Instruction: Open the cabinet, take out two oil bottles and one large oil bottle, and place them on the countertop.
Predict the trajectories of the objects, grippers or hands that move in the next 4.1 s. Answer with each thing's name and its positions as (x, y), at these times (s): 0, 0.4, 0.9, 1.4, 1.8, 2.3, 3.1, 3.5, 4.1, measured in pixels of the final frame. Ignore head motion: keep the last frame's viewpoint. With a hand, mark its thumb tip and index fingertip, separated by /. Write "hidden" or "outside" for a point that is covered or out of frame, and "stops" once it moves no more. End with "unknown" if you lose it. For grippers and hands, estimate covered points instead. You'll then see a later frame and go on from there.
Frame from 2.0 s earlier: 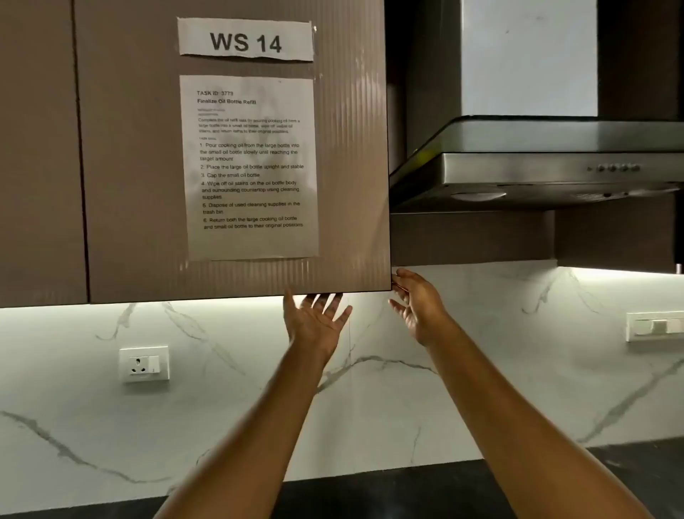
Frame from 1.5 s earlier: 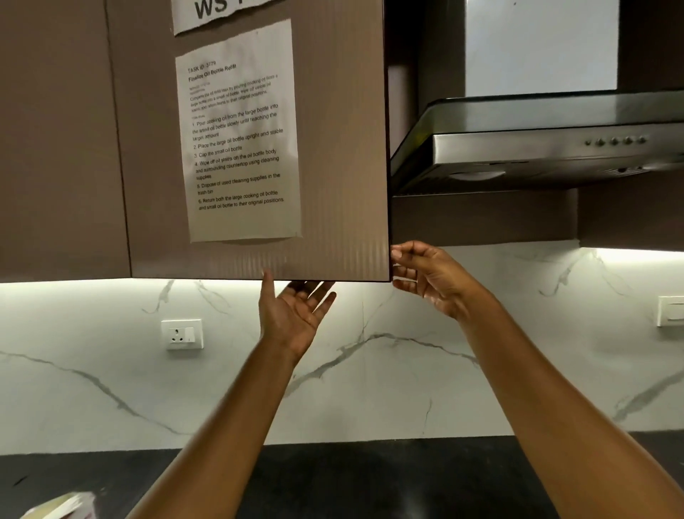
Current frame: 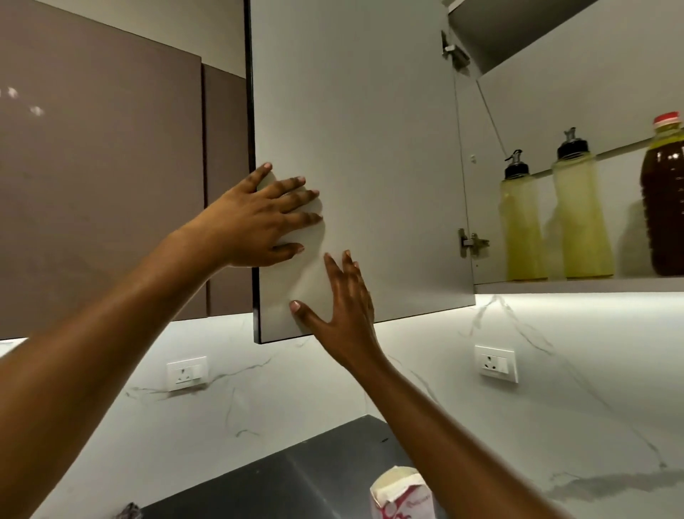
brown cabinet door with paper notices: (358, 150) (350, 160) (417, 231) stops
yellow square oil dispenser bottle: (523, 228) (523, 228) (523, 228) (523, 228) (523, 228) (515, 224) (535, 403) outside outside
black pour-spout cap: (516, 168) (516, 168) (516, 168) (516, 168) (516, 168) (505, 162) (529, 307) (533, 468) (513, 469)
left hand: (301, 245)/(324, 205) (295, 263)/(300, 223) (415, 244)/(406, 228) (523, 249)/(511, 240) (514, 234)/(508, 242) (513, 241)/(506, 241) (538, 460)/(517, 410) outside outside
right hand: (292, 301)/(329, 249) (300, 298)/(328, 258) (427, 285)/(433, 260) (536, 260)/(549, 242) (528, 258)/(556, 241) (517, 259)/(539, 248) (537, 481)/(555, 440) outside outside

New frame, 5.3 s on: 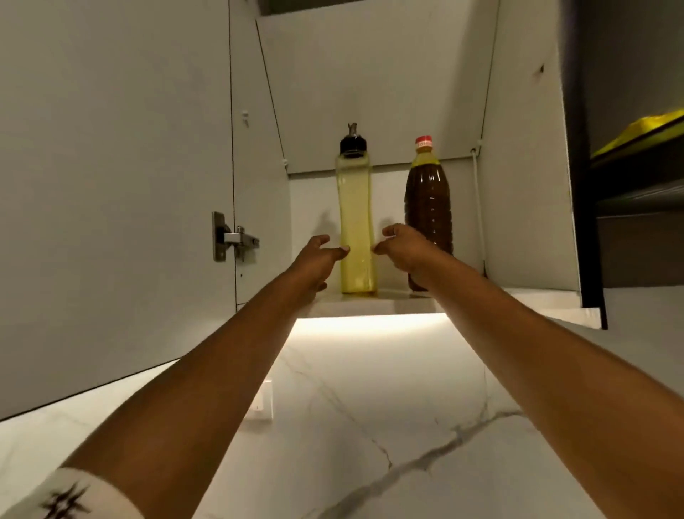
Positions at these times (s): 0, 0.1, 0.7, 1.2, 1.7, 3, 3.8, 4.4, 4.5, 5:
yellow square oil dispenser bottle: (356, 223) (356, 223) (355, 216) (368, 242) outside outside stops
large oil bottle with red cap: (429, 214) (429, 214) (429, 214) (429, 214) (429, 214) (429, 214) (429, 214) (428, 221) (429, 219) (451, 197)
left hand: (350, 246)/(331, 236) (346, 238)/(328, 237) (355, 244)/(344, 239) (374, 316)/(356, 283) outside outside (442, 232)/(418, 213) (438, 218)/(416, 226) (439, 220)/(415, 226) (463, 202)/(434, 210)
right hand: (368, 247)/(382, 231) (360, 252)/(382, 241) (356, 256)/(366, 250) (384, 345)/(387, 301) outside outside (462, 237)/(474, 215) (415, 246)/(436, 232) (416, 245)/(434, 234) (438, 232)/(453, 212)

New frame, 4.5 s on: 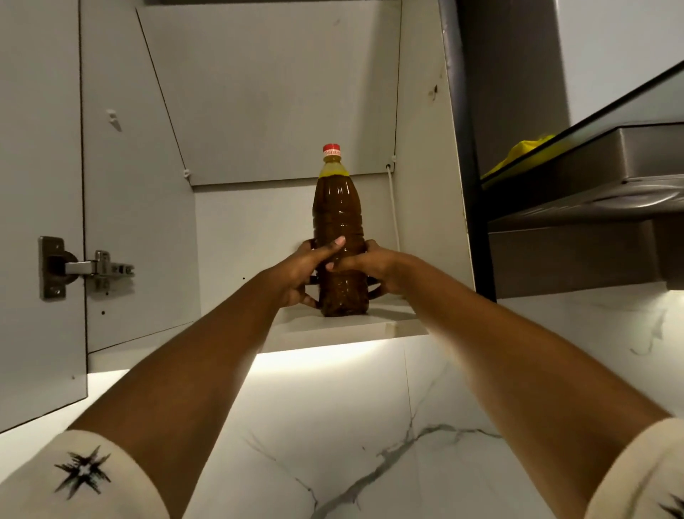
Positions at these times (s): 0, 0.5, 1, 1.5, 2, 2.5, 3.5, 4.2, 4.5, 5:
brown cabinet door with paper notices: (41, 193) (41, 193) (41, 193) hidden hidden hidden outside hidden outside (322, 106)
large oil bottle with red cap: (339, 237) (349, 216) (426, 443) outside outside outside hidden hidden outside outside
left hand: (346, 239)/(327, 244) (357, 222)/(335, 229) outside/(402, 441) outside outside outside unknown
right hand: (324, 265)/(348, 251) (333, 254)/(355, 231) outside/(423, 454) outside outside outside unknown

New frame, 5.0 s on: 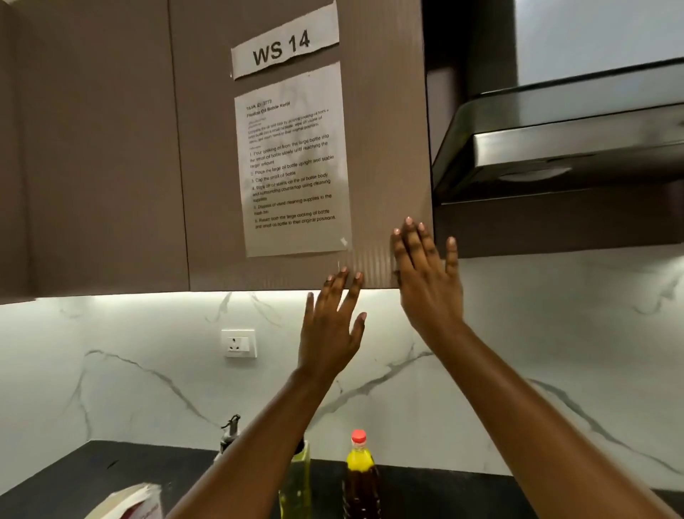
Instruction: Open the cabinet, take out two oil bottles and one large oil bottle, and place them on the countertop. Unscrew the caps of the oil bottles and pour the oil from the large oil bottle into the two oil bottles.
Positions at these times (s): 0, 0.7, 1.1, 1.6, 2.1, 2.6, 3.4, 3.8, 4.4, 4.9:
brown cabinet door with paper notices: (305, 134) (303, 158) (304, 249) hidden hidden hidden hidden hidden hidden hidden
yellow square oil dispenser bottle: (236, 503) (236, 503) (236, 503) (236, 503) (236, 503) (236, 503) outside outside outside outside
black pour-spout cap: (230, 437) (230, 437) (230, 437) (230, 437) (230, 437) (230, 437) (216, 467) (220, 463) (224, 465) (223, 478)
left hand: (361, 313)/(353, 276) (371, 324)/(358, 279) (315, 432)/(308, 400) outside outside outside outside outside outside outside
right hand: (403, 269)/(402, 224) (386, 283)/(397, 246) (339, 410)/(343, 385) outside outside outside outside (191, 481)/(230, 446) (203, 481)/(215, 463) (208, 494)/(208, 479)

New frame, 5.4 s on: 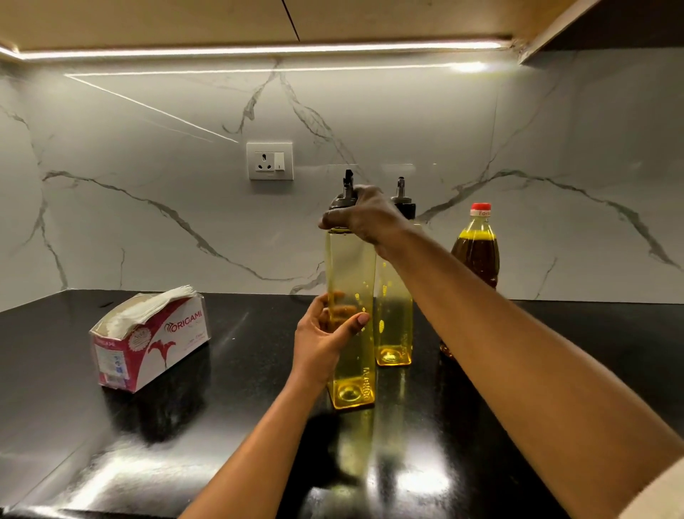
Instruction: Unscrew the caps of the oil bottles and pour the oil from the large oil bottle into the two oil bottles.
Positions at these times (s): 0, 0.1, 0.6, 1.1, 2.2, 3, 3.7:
right hand: (313, 222)/(331, 209) (321, 223)/(328, 213) (335, 229)/(326, 214) (331, 224)/(356, 215) (324, 162)/(359, 180) (327, 205)/(365, 201) (346, 211)/(356, 208)

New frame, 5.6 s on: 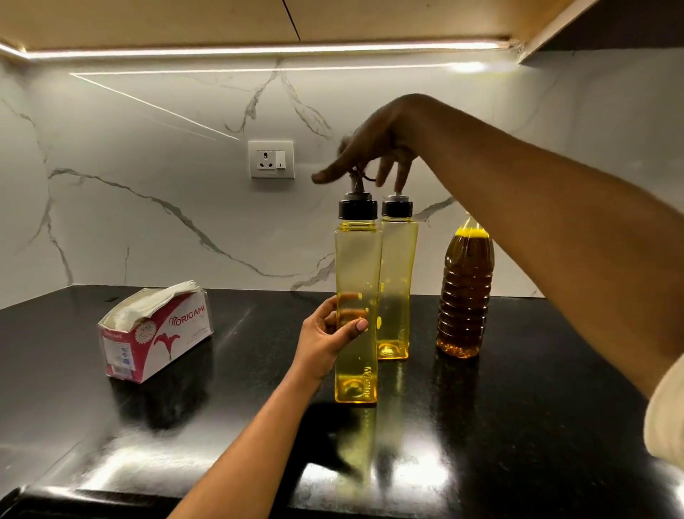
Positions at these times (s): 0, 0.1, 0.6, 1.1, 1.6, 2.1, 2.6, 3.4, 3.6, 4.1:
black pour-spout cap: (357, 203) (357, 203) (356, 201) (355, 202) (357, 203) (356, 195) (457, 264) (515, 375) stops
left hand: (370, 325)/(357, 300) (369, 326)/(356, 299) (369, 326)/(356, 299) (369, 327)/(354, 300) (369, 327)/(354, 300) (369, 327)/(354, 300) (374, 330)/(361, 308) (386, 343)/(368, 310) (376, 337)/(358, 303) (366, 333)/(346, 297)
right hand: (311, 193)/(354, 171) (309, 191)/(362, 189) (362, 211)/(340, 199) (329, 204)/(357, 202) (337, 196)/(328, 171) (347, 205)/(344, 194) (459, 279)/(446, 254) (507, 394)/(499, 333) (492, 323)/(514, 288) (446, 285)/(478, 264)

